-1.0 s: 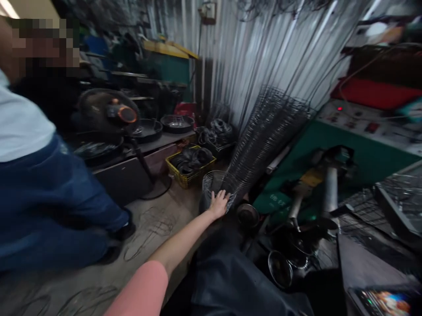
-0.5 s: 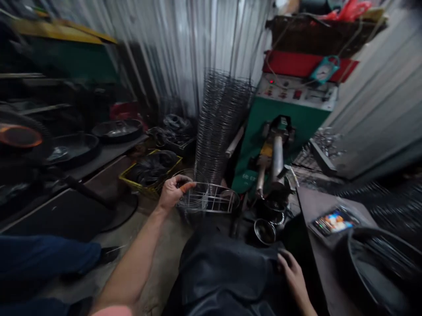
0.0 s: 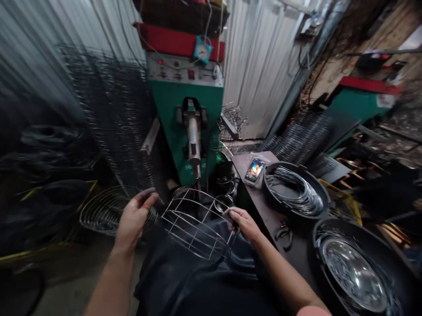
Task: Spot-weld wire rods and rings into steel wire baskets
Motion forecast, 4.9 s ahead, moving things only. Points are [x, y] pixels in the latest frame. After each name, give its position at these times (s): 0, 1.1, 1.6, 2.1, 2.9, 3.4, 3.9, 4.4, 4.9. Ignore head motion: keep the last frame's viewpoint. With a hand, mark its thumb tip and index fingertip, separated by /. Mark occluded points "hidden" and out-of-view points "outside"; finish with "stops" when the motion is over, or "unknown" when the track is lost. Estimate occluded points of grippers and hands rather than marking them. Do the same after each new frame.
round steel wire basket: [196, 224] hidden hidden [195, 209] [178, 223] [177, 231] [175, 239] [186, 208] [185, 196]
curved steel handle wires: hidden hidden [306, 185] [323, 155] [214, 204] [193, 221] [211, 199] [214, 189] [218, 172]
right hand: [229, 212]/[222, 217] [309, 194]/[309, 194] [322, 189]/[318, 190] [333, 166]/[327, 164] [232, 209]/[228, 208] [199, 228]/[198, 226] [226, 200]/[219, 197] [219, 193]/[221, 193] [223, 174]/[221, 175]

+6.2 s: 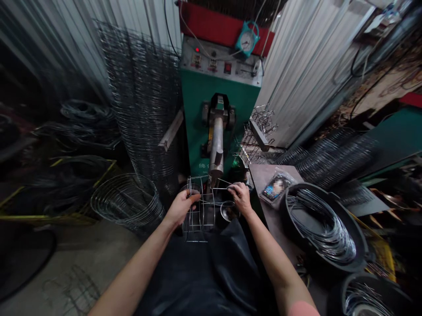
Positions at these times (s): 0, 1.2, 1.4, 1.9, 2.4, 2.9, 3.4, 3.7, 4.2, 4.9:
round steel wire basket: [199, 209] [202, 205] [200, 204] [201, 201] [201, 201] [191, 215] [170, 260] [183, 265] [194, 280] [184, 259]
curved steel handle wires: [223, 185] [225, 190] [221, 189] [222, 186] [222, 183] [219, 201] [232, 210] [243, 194] [252, 241] [235, 241]
left hand: [202, 195]/[199, 194] [203, 194]/[201, 193] [202, 193]/[199, 192] [201, 189]/[198, 189] [201, 186]/[198, 186] [191, 203]/[189, 200] [166, 238]/[165, 232] [157, 230]/[170, 226] [180, 307]/[183, 288] [180, 273]/[176, 249]
right hand: [229, 188]/[227, 189] [229, 194]/[227, 194] [227, 194]/[225, 194] [227, 190]/[225, 190] [226, 186]/[225, 187] [225, 205]/[224, 201] [216, 306]/[217, 271] [198, 296]/[191, 292] [218, 228]/[210, 238] [270, 230]/[267, 220]

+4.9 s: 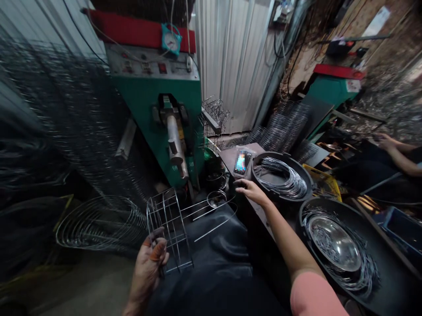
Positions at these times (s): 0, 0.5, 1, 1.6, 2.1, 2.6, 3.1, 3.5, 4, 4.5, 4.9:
round steel wire basket: [169, 232] [171, 225] [169, 213] [173, 202] [172, 202] [175, 198] [175, 197] [176, 196] [178, 197] [178, 199] [177, 196]
curved steel handle wires: [210, 205] [207, 202] [198, 196] [193, 187] [196, 187] [194, 185] [192, 183] [193, 179] [197, 176] [201, 177] [197, 178]
left hand: [167, 239]/[162, 229] [168, 228]/[164, 224] [169, 210]/[162, 205] [172, 191]/[165, 190] [171, 194]/[164, 192] [173, 189]/[166, 188] [172, 185]/[166, 185] [175, 182]/[169, 183] [175, 181]/[169, 184] [177, 185]/[171, 185] [177, 185]/[170, 183]
right hand: [236, 189]/[233, 184] [216, 201]/[214, 195] [199, 189]/[200, 187] [194, 179]/[197, 181] [190, 182]/[194, 182] [195, 177]/[198, 179] [194, 174]/[198, 177] [195, 172]/[199, 175] [199, 175]/[200, 169] [204, 181]/[209, 181] [198, 181]/[203, 181]

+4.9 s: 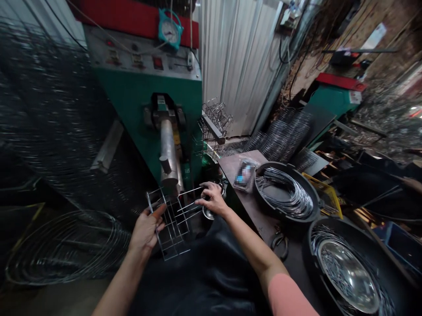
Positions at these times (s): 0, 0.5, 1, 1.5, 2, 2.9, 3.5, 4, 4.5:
round steel wire basket: [167, 223] [166, 218] [166, 216] [166, 214] [166, 213] [160, 221] [143, 266] outside outside
curved steel handle wires: [193, 197] [189, 194] [189, 191] [187, 188] [187, 187] [190, 199] [198, 209] [139, 255] [178, 211]
left hand: [168, 209]/[159, 205] [164, 202]/[156, 202] [162, 202]/[155, 200] [161, 198]/[154, 197] [163, 194]/[155, 196] [158, 207]/[153, 204] [100, 275]/[113, 250] outside/[101, 263] [153, 235]/[155, 220]
right hand: [194, 201]/[201, 201] [192, 198]/[200, 197] [194, 192]/[202, 193] [193, 188]/[200, 190] [192, 187]/[199, 189] [193, 203]/[198, 199] [225, 217]/[221, 209] [156, 252]/[161, 242] [195, 209]/[193, 208]

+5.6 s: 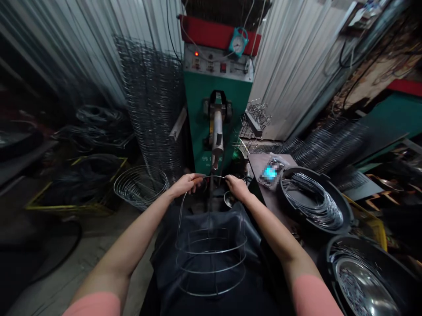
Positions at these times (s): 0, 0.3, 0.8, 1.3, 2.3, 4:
round steel wire basket: [211, 256] [213, 257] [214, 257] [214, 244] [209, 242] hidden
left hand: [203, 180]/[205, 177] [204, 182]/[208, 176] [205, 179]/[211, 177] [205, 172]/[211, 170] [206, 170]/[210, 170] unknown
right hand: [226, 181]/[222, 178] [228, 183]/[221, 176] [227, 181]/[221, 176] [227, 174]/[221, 171] [223, 173]/[222, 174] [337, 244]/[336, 239]

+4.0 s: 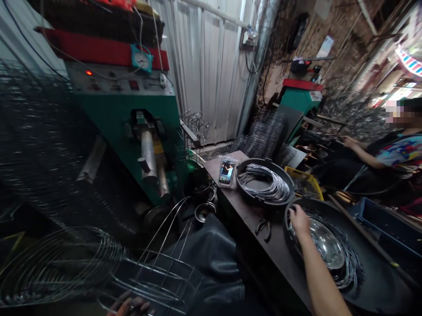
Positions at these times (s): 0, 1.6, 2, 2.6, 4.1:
round steel wire basket: hidden hidden [146, 275] [137, 260] [137, 249]
curved steel handle wires: hidden hidden [175, 222] [165, 213] [158, 208]
short steel wire rod: hidden hidden [225, 215] [178, 206] [166, 198]
right hand: [288, 211]/[286, 207] [313, 236]/[314, 238] [228, 215]/[228, 217] [176, 207]/[179, 213] [166, 198]/[168, 203]

